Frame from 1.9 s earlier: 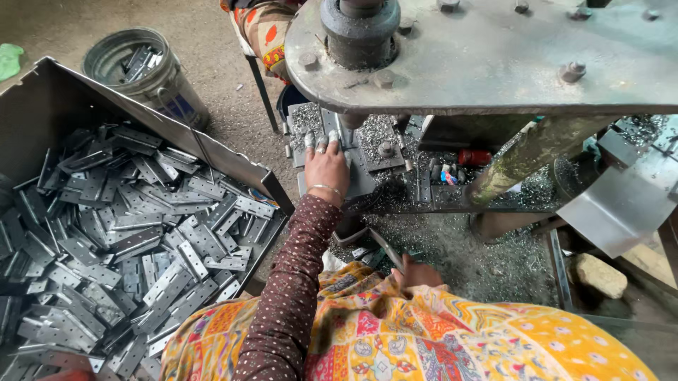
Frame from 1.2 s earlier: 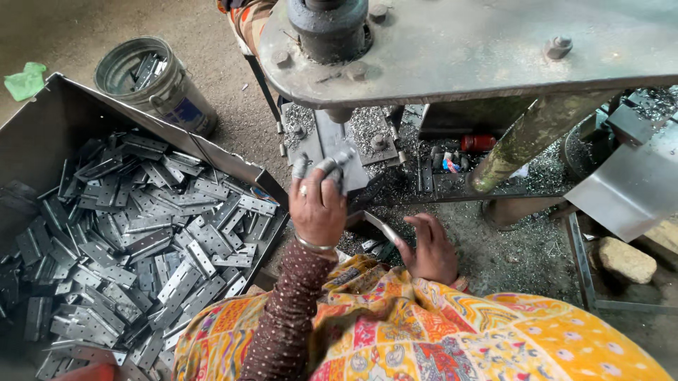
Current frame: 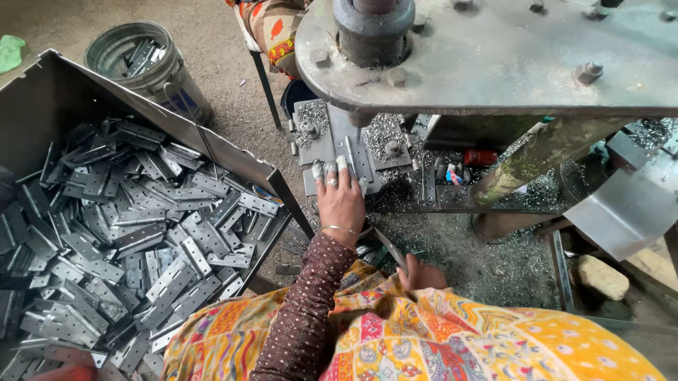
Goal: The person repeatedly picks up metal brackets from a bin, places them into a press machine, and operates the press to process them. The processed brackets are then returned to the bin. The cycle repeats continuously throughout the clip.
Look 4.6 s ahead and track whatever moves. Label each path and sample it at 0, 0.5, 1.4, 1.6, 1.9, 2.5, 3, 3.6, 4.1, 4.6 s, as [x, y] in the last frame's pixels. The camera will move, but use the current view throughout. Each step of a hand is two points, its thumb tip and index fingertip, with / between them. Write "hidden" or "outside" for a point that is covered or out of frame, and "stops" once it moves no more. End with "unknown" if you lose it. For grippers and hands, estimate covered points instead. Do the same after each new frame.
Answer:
bent metal lever handle: [393, 252] [397, 249] [395, 247] [398, 239] [401, 240] [404, 226] [401, 230] [393, 236] [393, 235] [398, 243]
perforated steel hinge: [351, 160] [352, 146] [348, 136] [349, 124] [341, 118] [345, 119] [345, 119] [345, 119] [345, 119] [349, 112]
perforated steel hinge: hidden hidden hidden hidden hidden hidden [221, 205] [332, 171] [358, 179] [358, 152]
left hand: [354, 189]/[352, 177] [356, 171]/[353, 165] [358, 169]/[351, 164] [355, 164]/[352, 157] [357, 165]/[356, 159] [243, 218]/[226, 195] [234, 222]/[233, 217] [323, 205]/[330, 172] [356, 216]/[350, 191] [359, 184]/[355, 171]
right hand: [398, 269]/[409, 262] [402, 269]/[414, 257] [400, 267]/[413, 262] [404, 263]/[418, 258] [403, 261]/[417, 258] [405, 249]/[425, 243] [403, 252]/[420, 245] [397, 257]/[414, 251] [397, 262]/[416, 250] [406, 264]/[418, 254]

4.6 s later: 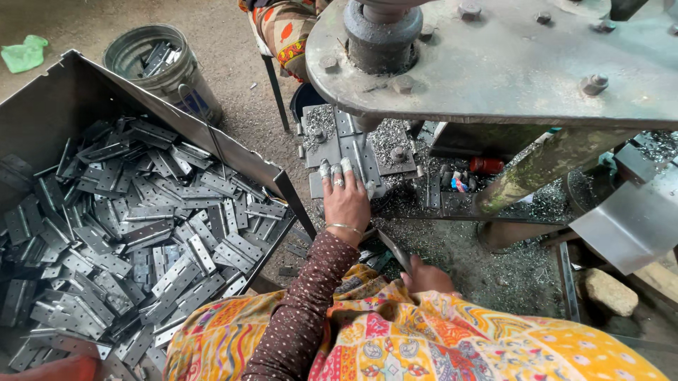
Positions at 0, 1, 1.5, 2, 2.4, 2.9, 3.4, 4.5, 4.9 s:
perforated steel hinge: [358, 160] [357, 161] [354, 152] [354, 144] [354, 136] [351, 134] [370, 196] [357, 167] [357, 169]
left hand: [358, 191]/[354, 178] [359, 191]/[354, 181] [355, 182]/[352, 176] [355, 172]/[352, 164] [353, 172]/[351, 167] [351, 167]/[349, 163] [364, 209]/[356, 203] [358, 193]/[352, 175] [359, 193]/[354, 176]
right hand: [403, 272]/[415, 263] [401, 279]/[414, 273] [400, 277]/[411, 272] [403, 275]/[412, 271] [404, 274]/[419, 270] [399, 279]/[413, 272] [403, 253]/[414, 233] [402, 275]/[417, 265] [399, 279]/[411, 267]

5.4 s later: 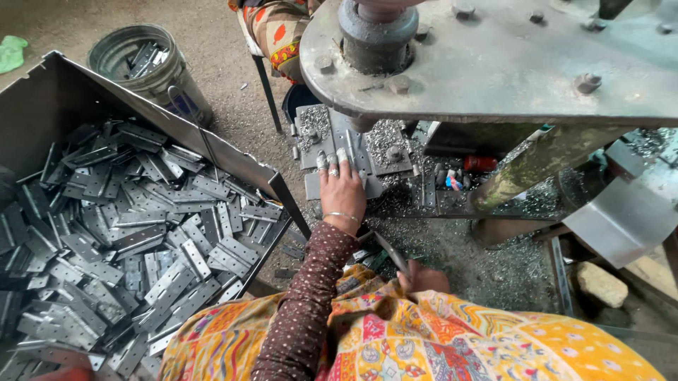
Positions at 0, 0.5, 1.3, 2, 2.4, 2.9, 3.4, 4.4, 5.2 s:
bent metal lever handle: [393, 255] [392, 251] [391, 250] [392, 237] [391, 238] [388, 243] [385, 240] [393, 257] [391, 251]
perforated steel hinge: [351, 152] [350, 145] [337, 131] [342, 129] [342, 129] [342, 129] [342, 129] [346, 122] hidden
perforated steel hinge: hidden hidden hidden hidden [203, 236] [318, 175] [355, 181] [353, 155] [346, 137]
left hand: [355, 176]/[351, 165] [354, 173]/[351, 163] [350, 172]/[352, 161] [233, 258]/[237, 230] [222, 248]/[228, 244] [319, 196]/[322, 171] [367, 206]/[349, 187] [360, 174]/[348, 163] [350, 172]/[345, 166]

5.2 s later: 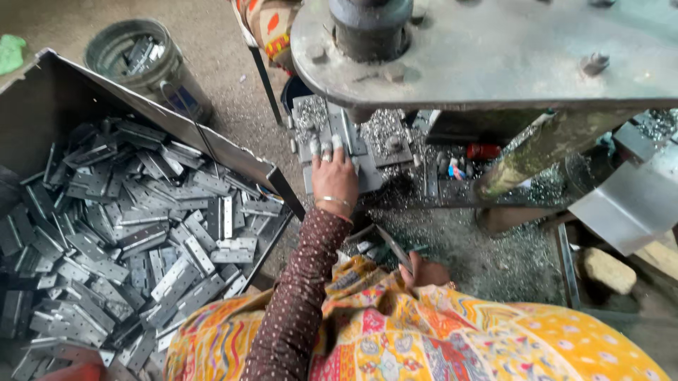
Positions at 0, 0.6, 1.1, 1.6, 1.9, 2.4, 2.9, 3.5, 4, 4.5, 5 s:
bent metal lever handle: [395, 249] [396, 247] [387, 237] [391, 240] [388, 238] [391, 259] [394, 247] [393, 241] [390, 239] [394, 252] [394, 247]
perforated steel hinge: [347, 134] [347, 124] [365, 200] [330, 168] [345, 177] [351, 170] [350, 151] [351, 152] [352, 151] [352, 151] [350, 133]
left hand: [352, 170]/[347, 164] [349, 158]/[346, 159] [359, 219]/[356, 201] [347, 190]/[345, 167] [348, 210]/[334, 184] [355, 192]/[349, 177] [358, 178]/[354, 169] [359, 183]/[354, 175] [359, 183]/[353, 176] [359, 181]/[353, 171] [354, 170]/[350, 167]
right hand: [399, 277]/[411, 266] [400, 277]/[412, 264] [399, 248]/[416, 226] [396, 255]/[408, 232] [396, 267]/[411, 251] [398, 276]/[408, 267] [402, 269]/[416, 260] [400, 265]/[416, 257] [396, 264]/[411, 257] [402, 269]/[413, 255] [398, 270]/[411, 259]

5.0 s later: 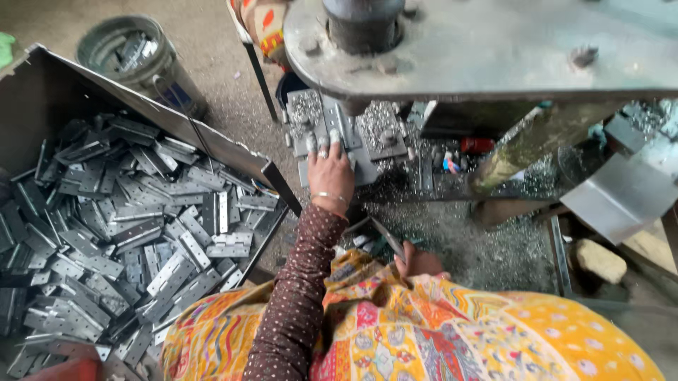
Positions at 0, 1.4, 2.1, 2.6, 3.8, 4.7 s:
perforated steel hinge: hidden [148, 255] [222, 228] [336, 175] [349, 175] [352, 159]
left hand: [347, 164]/[344, 162] [177, 259]/[177, 259] [213, 227]/[198, 210] [348, 195]/[342, 167] [362, 194]/[344, 170] [358, 187]/[348, 171]

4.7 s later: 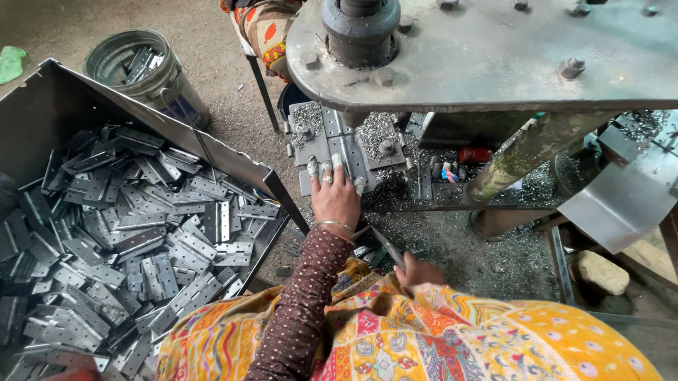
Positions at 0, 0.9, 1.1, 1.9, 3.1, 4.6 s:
bent metal lever handle: [389, 248] [388, 248] [391, 238] [389, 247] [381, 225] [386, 241]
perforated steel hinge: [346, 158] [344, 150] [343, 141] [339, 127] [326, 162] [342, 154]
left hand: [352, 185]/[343, 170] [348, 176]/[345, 168] [347, 176]/[345, 168] [345, 159]/[343, 156] [333, 173]/[331, 161] [346, 182]/[341, 168]
right hand: [394, 265]/[404, 262] [394, 265]/[406, 251] [399, 263]/[413, 256] [396, 264]/[406, 254] [392, 239]/[400, 224] [392, 259]/[404, 253]

